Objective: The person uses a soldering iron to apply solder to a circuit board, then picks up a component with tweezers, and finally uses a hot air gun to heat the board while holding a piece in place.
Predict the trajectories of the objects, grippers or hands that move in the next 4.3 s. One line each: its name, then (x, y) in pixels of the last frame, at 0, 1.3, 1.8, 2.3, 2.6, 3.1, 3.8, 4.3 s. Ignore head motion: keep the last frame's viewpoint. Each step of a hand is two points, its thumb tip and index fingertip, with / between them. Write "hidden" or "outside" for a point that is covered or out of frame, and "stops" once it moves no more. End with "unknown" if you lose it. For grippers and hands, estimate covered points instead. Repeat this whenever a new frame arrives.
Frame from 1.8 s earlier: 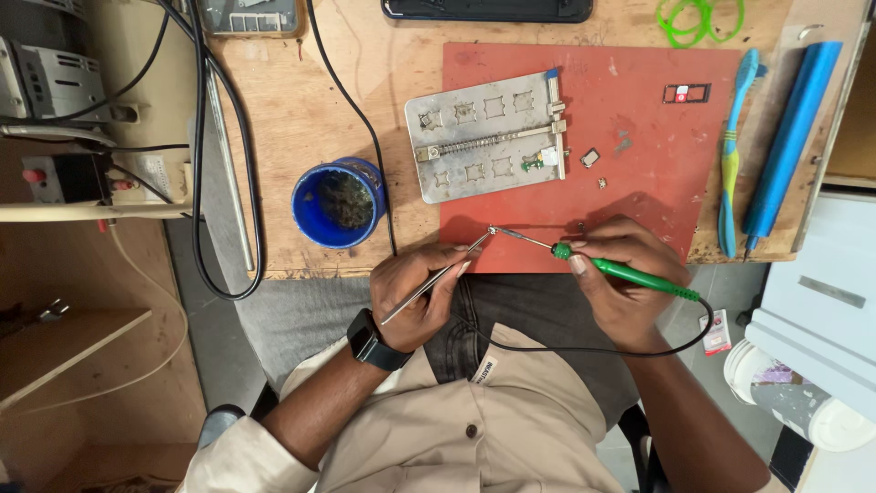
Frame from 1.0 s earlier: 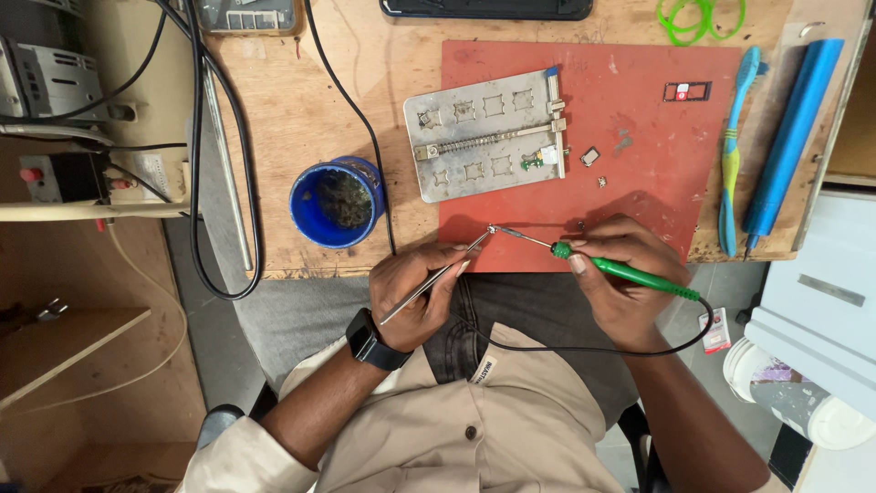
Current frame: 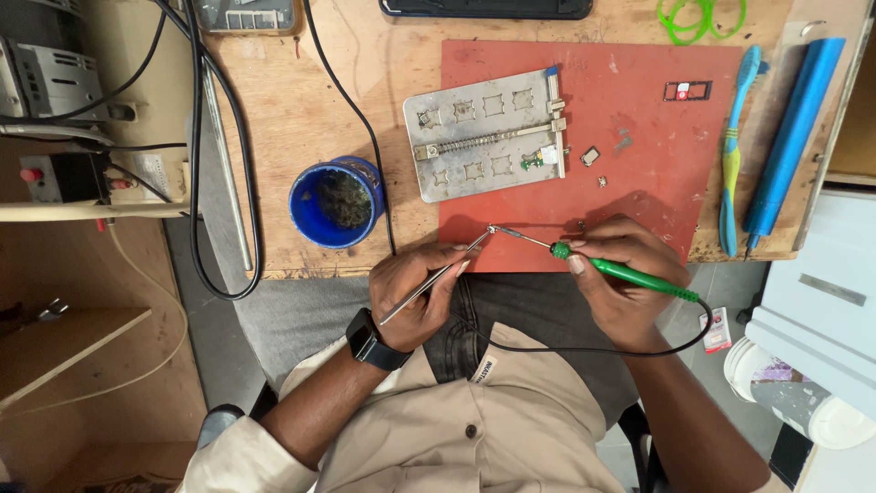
green soldering iron: (610, 268) (738, 261) (709, 235) (735, 238) (719, 246) (637, 278) (606, 276) (606, 277)
right hand: (571, 251)/(579, 242) (729, 223)/(729, 232) (687, 203)/(695, 204) (728, 209)/(714, 221) (707, 219)/(703, 227) (604, 258)/(610, 257) (568, 262)/(578, 254) (568, 261)/(579, 253)

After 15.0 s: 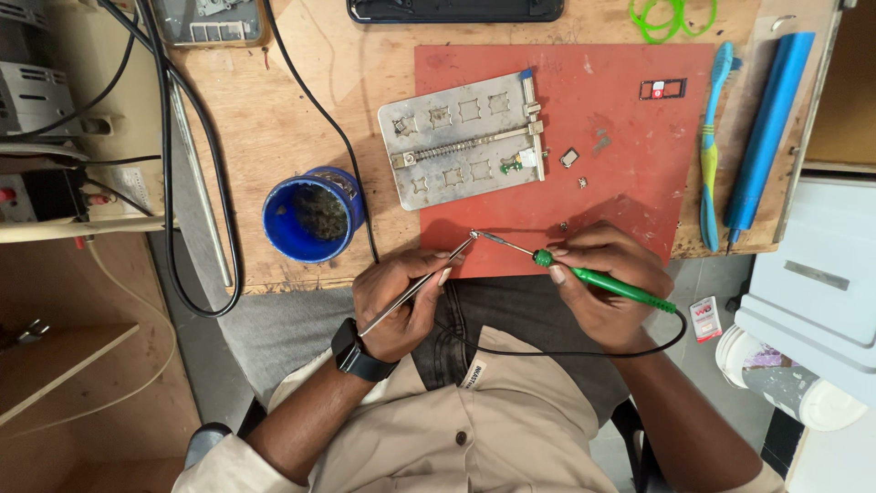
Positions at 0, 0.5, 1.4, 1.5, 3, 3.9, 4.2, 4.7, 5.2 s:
green soldering iron: (590, 277) (591, 276) (593, 278) (592, 278) (592, 280) (590, 279) (589, 280) (597, 276) (623, 263)
right hand: (552, 261)/(561, 254) (552, 262)/(563, 253) (551, 262)/(561, 254) (551, 262)/(562, 254) (551, 265)/(562, 257) (551, 263)/(563, 256) (550, 264)/(560, 256) (563, 257)/(570, 250) (598, 255)/(602, 242)

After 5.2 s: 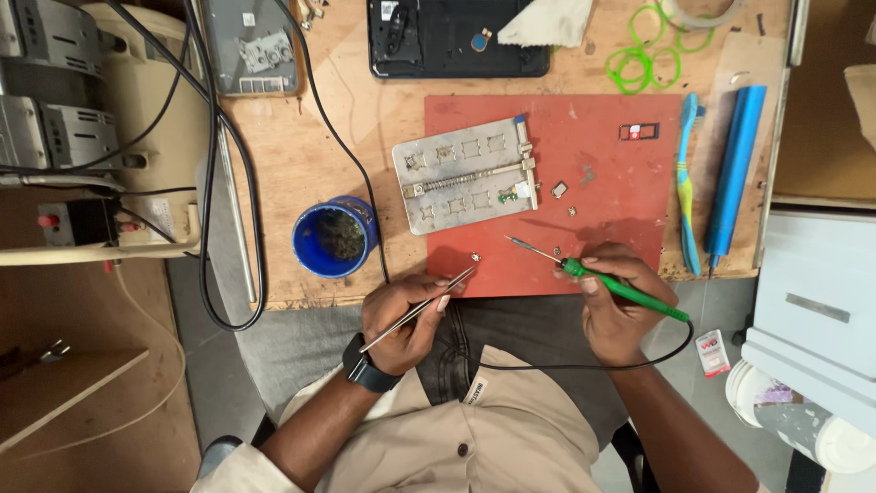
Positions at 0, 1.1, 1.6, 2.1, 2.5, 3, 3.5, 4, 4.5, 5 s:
green soldering iron: (610, 285) outside outside hidden hidden hidden hidden hidden hidden hidden
metal tweezers: (416, 310) (372, 389) (357, 368) (351, 371) (468, 361) (495, 345) (578, 303) (565, 308) (543, 307) (547, 311)
left hand: (443, 295)/(439, 290) (402, 364)/(399, 356) (378, 362)/(364, 352) (382, 339)/(371, 330) (447, 360)/(457, 338) (481, 366)/(472, 328) (466, 287)/(450, 274) (441, 273)/(433, 275) (426, 288)/(426, 266) (426, 288)/(428, 259)
right hand: (586, 276)/(590, 265) outside unknown

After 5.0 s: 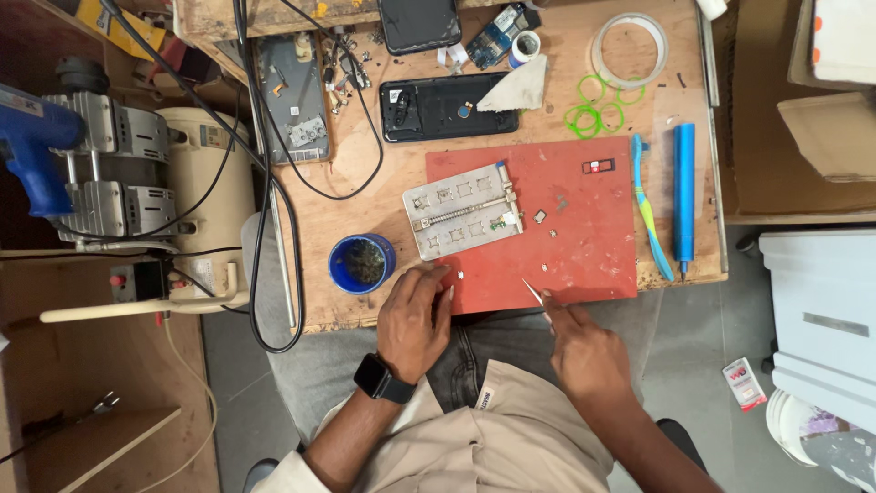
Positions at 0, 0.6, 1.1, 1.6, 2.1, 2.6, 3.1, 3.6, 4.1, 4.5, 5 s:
metal tweezers: (547, 312) (569, 292) (628, 231) (422, 232) (413, 228) (411, 229) (401, 243) (443, 230) (570, 288) (546, 287) (540, 282)
left hand: (445, 292)/(446, 268) (458, 292)/(458, 266) (461, 290)/(458, 271) (458, 294)/(451, 281) (456, 298)/(452, 279) (457, 296)/(450, 285) (456, 299)/(450, 285) (456, 300)/(451, 284) (457, 292)/(454, 276) stops
right hand: (560, 325)/(548, 295) (565, 298)/(564, 266) (577, 237)/(565, 211) (389, 250)/(390, 240) (379, 241)/(381, 235) (376, 242)/(380, 236) (365, 249)/(369, 240) (408, 239)/(414, 237) (541, 271)/(550, 265) (523, 261)/(533, 262) (519, 259)/(526, 258)

